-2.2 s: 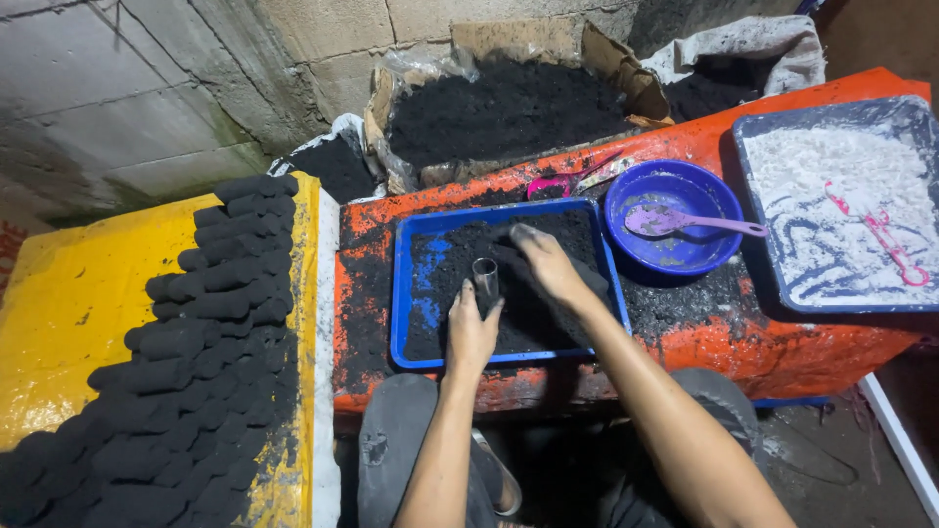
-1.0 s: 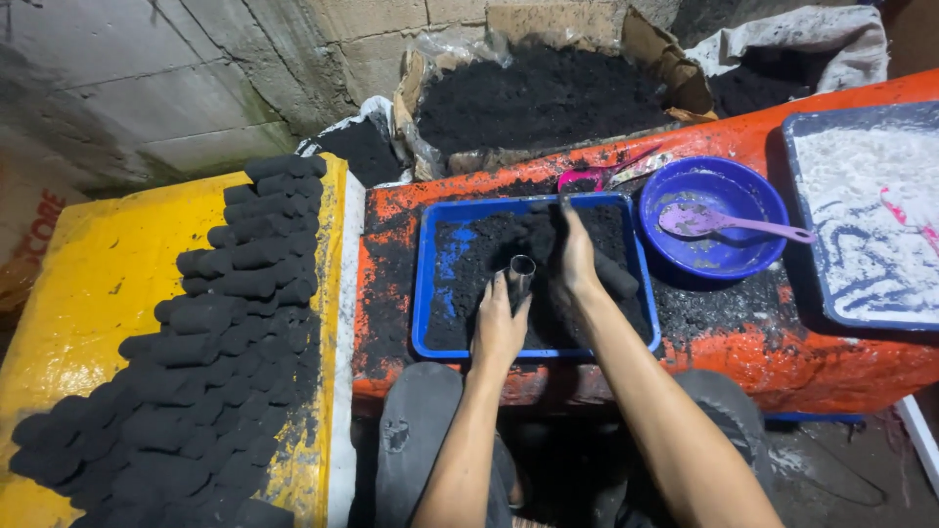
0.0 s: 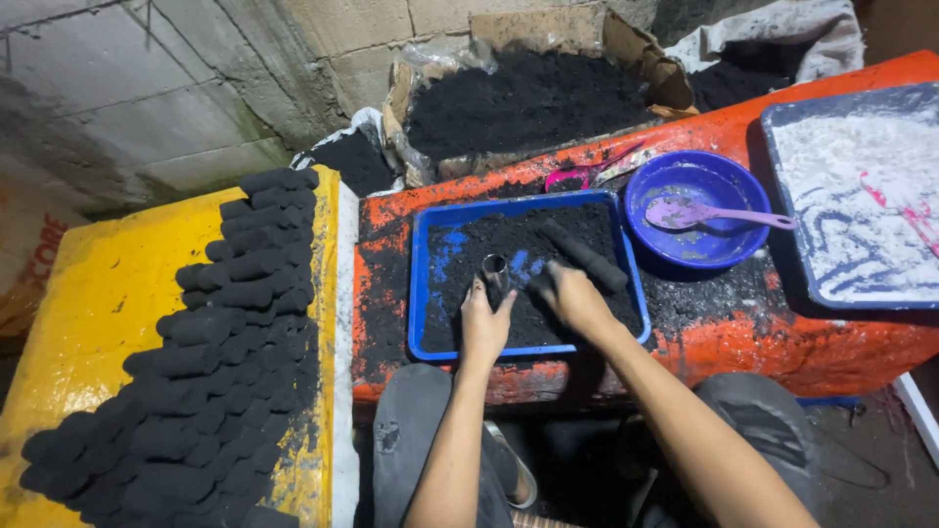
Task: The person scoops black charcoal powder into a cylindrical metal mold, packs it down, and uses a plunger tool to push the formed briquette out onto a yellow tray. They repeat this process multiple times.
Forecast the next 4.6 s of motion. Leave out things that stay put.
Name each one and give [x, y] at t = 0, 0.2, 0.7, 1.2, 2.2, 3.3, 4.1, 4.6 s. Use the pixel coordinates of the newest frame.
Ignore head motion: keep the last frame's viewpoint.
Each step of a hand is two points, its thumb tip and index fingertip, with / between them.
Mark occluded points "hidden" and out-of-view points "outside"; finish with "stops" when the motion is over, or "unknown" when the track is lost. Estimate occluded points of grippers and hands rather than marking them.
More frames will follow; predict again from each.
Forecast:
right hand: [546, 285]/[544, 266] [540, 233]/[545, 230] [529, 194]/[508, 201] [508, 327]/[503, 287] [522, 199]/[503, 223] [540, 250]/[538, 258] [559, 185]/[556, 214] [518, 217]/[516, 230]

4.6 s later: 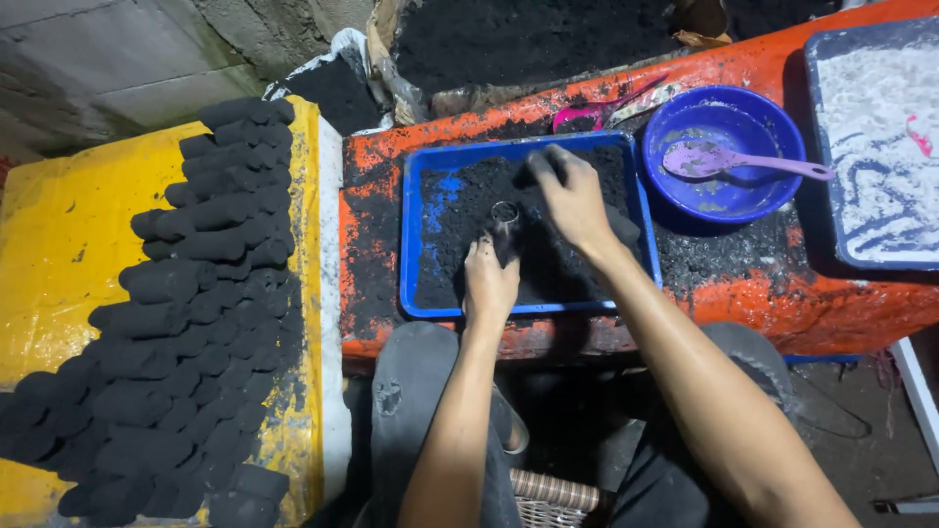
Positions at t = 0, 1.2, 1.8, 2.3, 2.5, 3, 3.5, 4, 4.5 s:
cylindrical metal mold: [505, 227] [522, 238] [513, 231] [509, 242] [512, 239] [501, 234] [505, 236] [509, 235] [493, 233]
right hand: [528, 161]/[525, 177] [561, 146]/[553, 162] [526, 202]/[512, 204] [523, 234]/[518, 225] [524, 214]/[519, 225] [554, 295]/[542, 272] [555, 235]/[558, 235] [523, 141]/[503, 163] [515, 256]/[507, 220]

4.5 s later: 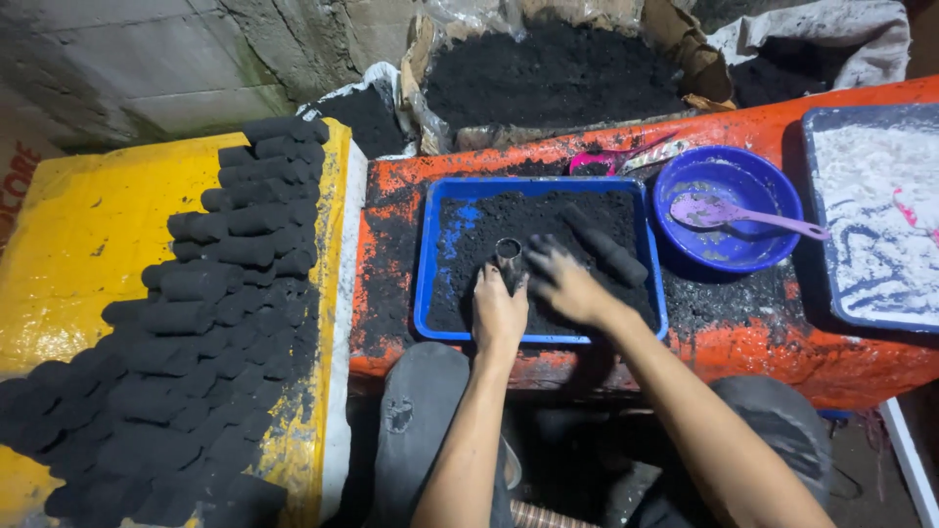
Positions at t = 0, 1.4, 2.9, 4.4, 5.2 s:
cylindrical metal mold: [509, 261] [531, 259] [530, 264] [540, 292] [539, 291]
black plunger tool: [605, 245] hidden hidden [555, 264] [543, 266]
left hand: [523, 278]/[497, 262] [537, 284]/[510, 261] [534, 287]/[523, 270] [549, 300]/[540, 280] [546, 293]/[536, 287]
right hand: [529, 284]/[523, 249] [563, 245]/[554, 235] [576, 271]/[572, 235] [557, 231]/[583, 218] [551, 255]/[570, 257]

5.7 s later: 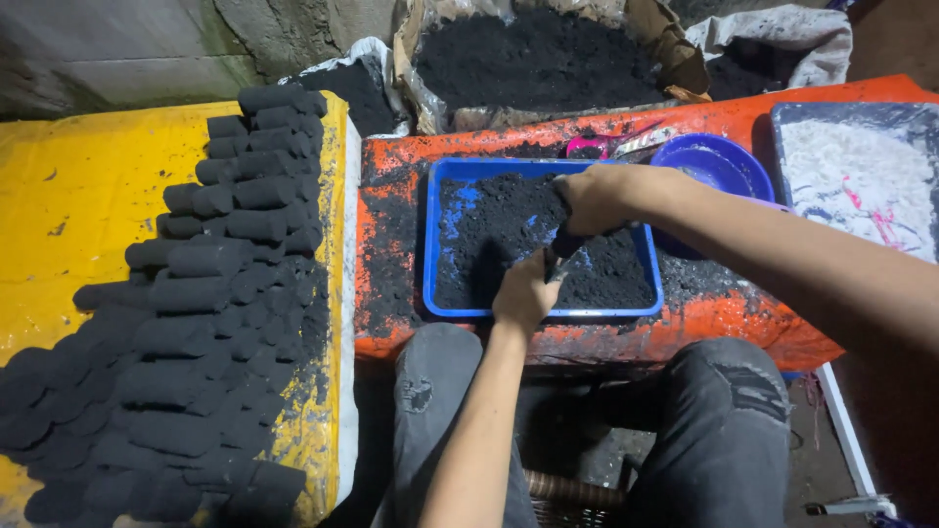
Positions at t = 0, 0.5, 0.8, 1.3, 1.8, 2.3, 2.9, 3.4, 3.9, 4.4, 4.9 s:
cylindrical metal mold: [555, 265] [554, 265] [547, 264] [553, 260] [551, 264] [580, 266] [584, 254] [669, 274] [643, 265] [580, 259] [547, 262]
black plunger tool: [568, 239] [567, 239] [566, 241] [575, 239] [585, 252] [612, 324] [644, 300] [706, 240] [664, 234] [644, 293] [582, 324]
left hand: [561, 269]/[552, 264] [562, 268]/[550, 262] [563, 270]/[549, 261] [561, 269]/[552, 261] [562, 270]/[555, 246] [576, 240]/[558, 233] [570, 235]/[545, 232] [558, 239]/[551, 237] [556, 247]/[552, 239] [554, 223]/[537, 224] [546, 219]/[521, 226]
right hand: [559, 245]/[578, 228] [575, 233]/[579, 222] [565, 242]/[585, 234] [578, 236]/[586, 223] [613, 247]/[615, 234] [615, 346]/[614, 330] [647, 325]/[661, 290] [701, 219]/[723, 212] [642, 230]/[656, 211] [676, 298]/[685, 291] [584, 353]/[607, 328]

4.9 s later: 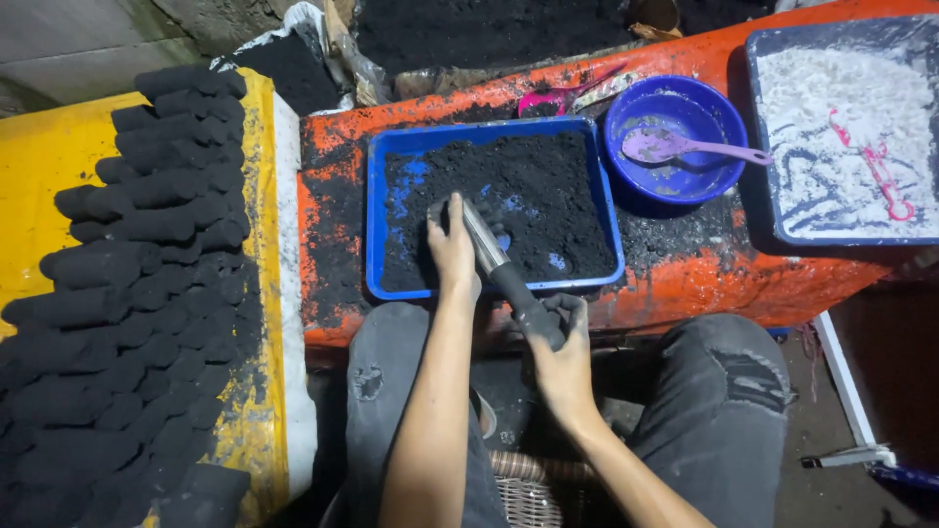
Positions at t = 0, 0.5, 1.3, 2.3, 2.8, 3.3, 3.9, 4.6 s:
cylindrical metal mold: [480, 236] [486, 238] [460, 232] [470, 233] [485, 247] [491, 242] [492, 241] [502, 237]
black plunger tool: [524, 301] [528, 307] [506, 295] [519, 298] [536, 313] stops
left hand: [467, 190]/[452, 198] [478, 186]/[465, 198] [427, 195]/[461, 194] [455, 170]/[439, 196] [460, 193]/[471, 206] [467, 191]/[488, 198] [473, 196]/[474, 199] [504, 194]/[484, 194]
right hand: [526, 332]/[551, 303] [526, 329]/[553, 308] [505, 331]/[524, 290] [511, 316]/[543, 297] [527, 324]/[560, 309] [522, 328]/[552, 315] [522, 323]/[548, 313] [529, 320]/[555, 310]

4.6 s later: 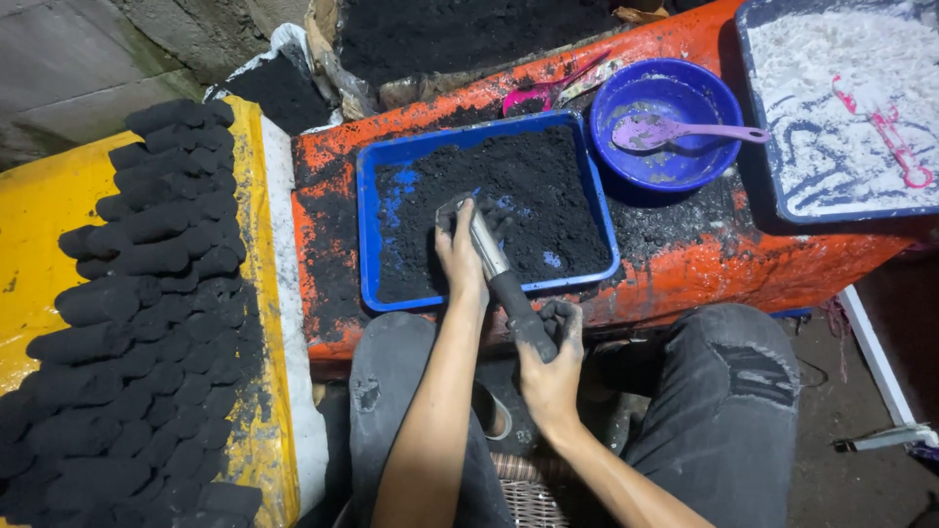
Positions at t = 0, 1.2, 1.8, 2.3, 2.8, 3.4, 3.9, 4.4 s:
cylindrical metal mold: [486, 242] [535, 217] hidden hidden [544, 229] [482, 220] [463, 239] [458, 243]
black plunger tool: [522, 312] [532, 163] [518, 147] [530, 153] [611, 204] [536, 287] [510, 312] [506, 301]
left hand: [483, 199]/[467, 199] [565, 218]/[555, 220] [554, 214]/[542, 207] [573, 239]/[553, 206] [473, 231]/[472, 221] [458, 194]/[440, 197] [429, 196]/[455, 200] [426, 200]/[447, 208]
right hand: [518, 323]/[544, 311] [520, 136]/[523, 166] [493, 133]/[505, 160] [516, 128]/[518, 159] [617, 178]/[648, 203] [562, 298]/[560, 299] [520, 317]/[521, 319] [528, 317]/[528, 308]

